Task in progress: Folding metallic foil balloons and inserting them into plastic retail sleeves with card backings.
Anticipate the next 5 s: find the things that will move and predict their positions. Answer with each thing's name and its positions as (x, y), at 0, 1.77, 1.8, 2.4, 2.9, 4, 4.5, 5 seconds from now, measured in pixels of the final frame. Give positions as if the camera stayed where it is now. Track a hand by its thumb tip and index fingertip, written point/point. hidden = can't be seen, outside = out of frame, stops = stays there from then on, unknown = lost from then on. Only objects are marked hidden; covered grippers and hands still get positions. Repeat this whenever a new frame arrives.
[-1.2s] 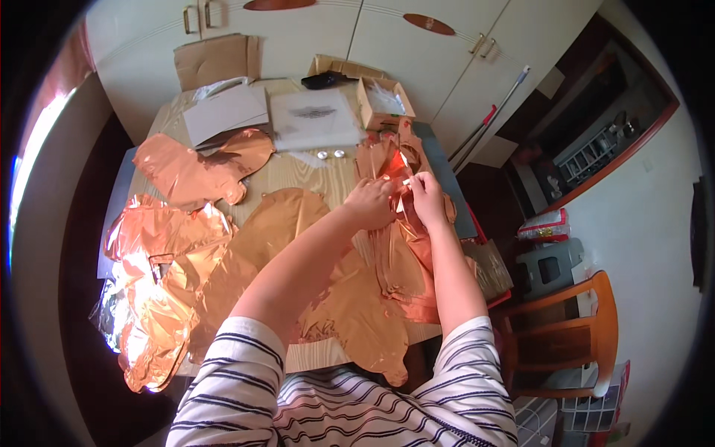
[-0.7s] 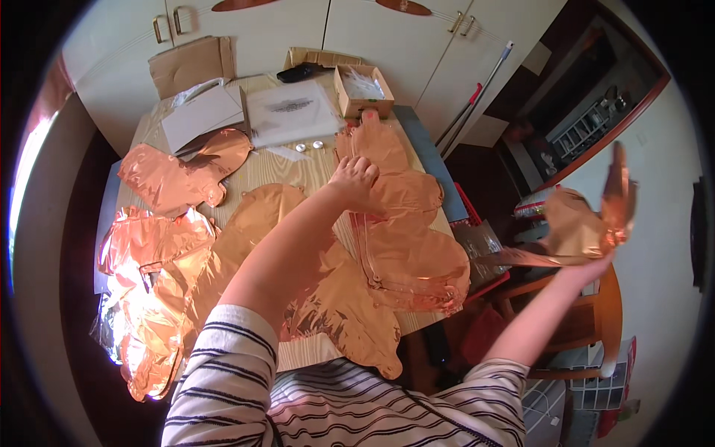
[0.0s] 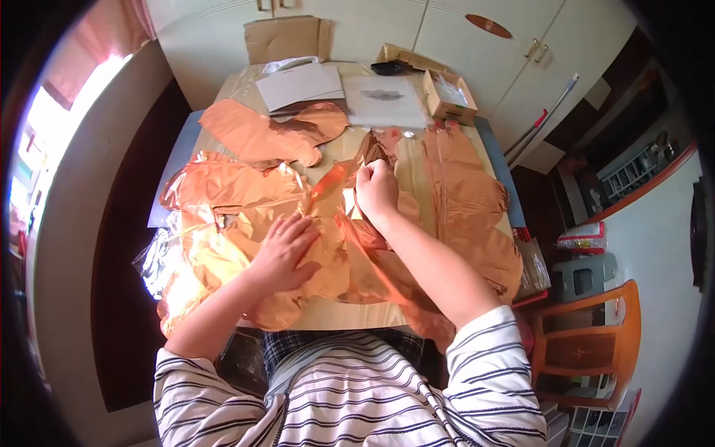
small copper foil balloon: (271, 134) (271, 134) (271, 134) (272, 132) (276, 131) (286, 133) (272, 110) (155, 50)
left hand: (319, 263)/(319, 228) (302, 162)/(310, 155) (302, 163)/(311, 156) (304, 165)/(308, 159) (302, 147)/(300, 148) (287, 131)/(284, 131) (256, 100)/(255, 103) (148, 22)/(147, 22)
right hand: (362, 166)/(368, 172) (328, 166)/(326, 155) (327, 165)/(326, 154) (322, 157)/(322, 153) (319, 155)/(321, 152) (312, 163)/(316, 156) (305, 159)/(310, 143) (305, 143)/(312, 123)

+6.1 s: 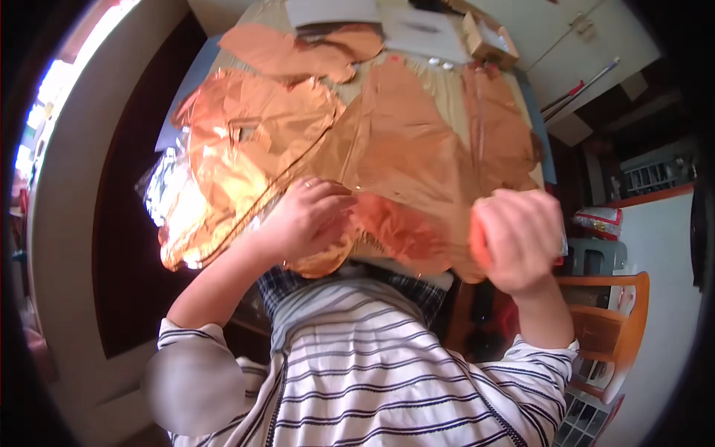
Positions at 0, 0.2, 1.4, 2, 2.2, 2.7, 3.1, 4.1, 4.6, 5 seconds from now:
small copper foil balloon: (397, 226) (387, 229) (369, 219) (398, 236) (403, 234) (410, 231) (407, 223) (420, 227) (412, 234) (407, 228)
left hand: (339, 229)/(352, 203) (298, 298)/(301, 291) (321, 216)/(330, 185) (342, 212)/(361, 184) (347, 209)/(363, 181) (349, 209)/(365, 178) (339, 212)/(346, 173) (370, 213)/(373, 165) (369, 218)/(372, 173) (371, 219)/(374, 174)
right hand: (482, 219)/(486, 203) (427, 244)/(425, 235) (397, 258)/(401, 248) (452, 261)/(440, 261) (445, 266)/(438, 262) (453, 260)/(450, 251) (484, 247)/(482, 253) (483, 254)/(476, 266) (481, 259)/(475, 257) (484, 265)/(479, 263)

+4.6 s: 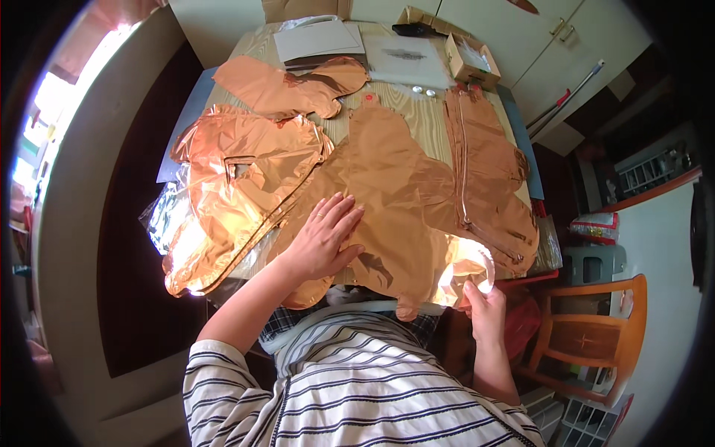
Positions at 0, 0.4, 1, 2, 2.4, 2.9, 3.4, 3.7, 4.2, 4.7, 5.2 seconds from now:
left hand: (359, 249)/(361, 207) (361, 249)/(363, 207) (367, 249)/(375, 214) (370, 240)/(379, 208) (375, 240)/(385, 208) (380, 241)/(385, 207) (386, 250)/(392, 216) (387, 250)/(394, 220) (401, 245)/(411, 225) (401, 247)/(417, 220) (405, 245)/(420, 222)
right hand: (469, 282)/(463, 281) (471, 288)/(468, 286) (469, 280)/(465, 278) (459, 269)/(459, 272) (466, 274)/(466, 273) (467, 274)/(468, 271) (468, 283)/(460, 281) (458, 277)/(458, 279) (460, 273)/(461, 273) (437, 275)/(439, 271) (451, 264)/(451, 253)

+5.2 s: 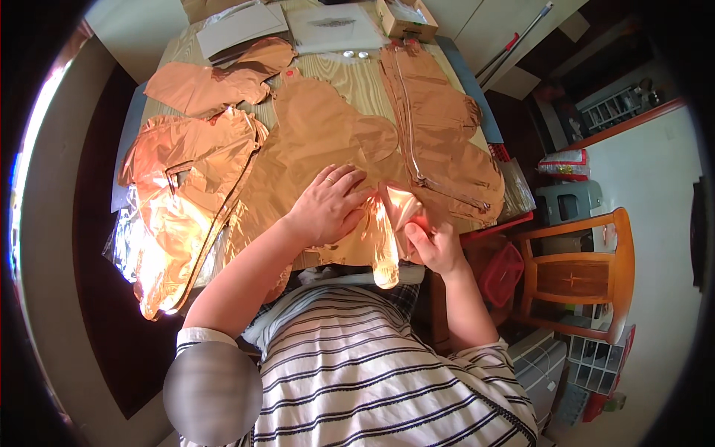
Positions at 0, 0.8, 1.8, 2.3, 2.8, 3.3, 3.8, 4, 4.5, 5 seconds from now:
large copper foil balloon with red tab: (337, 151) (337, 151) (337, 151) (337, 151) (337, 151) (337, 151) (337, 151) (337, 151) (349, 160) (341, 160)
small copper foil balloon: (369, 232) (360, 236) (357, 236) (355, 244) (358, 244) (346, 244) (342, 233) stops
left hand: (359, 215)/(370, 188) (346, 226)/(370, 185) (344, 216)/(372, 185) (364, 211)/(379, 192) (362, 211)/(378, 194) (363, 213)/(378, 198) (324, 179)/(319, 146) (321, 188)/(309, 153) unknown
right hand: (410, 226)/(408, 214) (384, 223)/(385, 197) (377, 232)/(382, 196) (375, 235)/(381, 197) (398, 252)/(386, 229) (389, 258)/(381, 242) (386, 260)/(378, 240) (390, 260)/(375, 242) (389, 139)/(401, 126) (369, 130)/(366, 125)

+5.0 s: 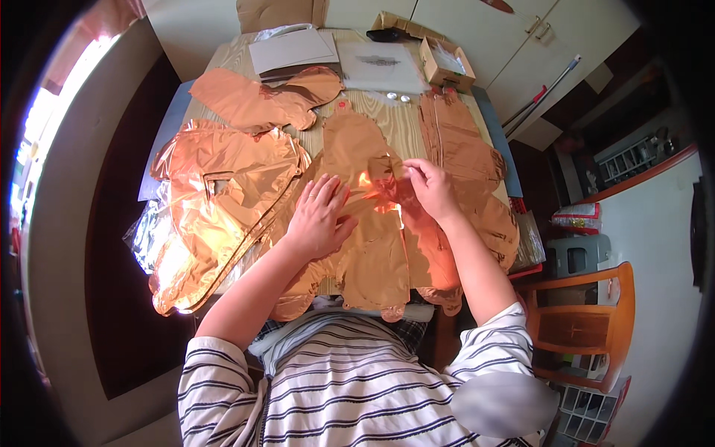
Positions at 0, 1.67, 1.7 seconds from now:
left hand: (351, 220)/(345, 186) (374, 219)/(379, 188) (374, 220)/(378, 188)
right hand: (403, 173)/(400, 167) (391, 190)/(387, 166) (391, 190)/(387, 166)

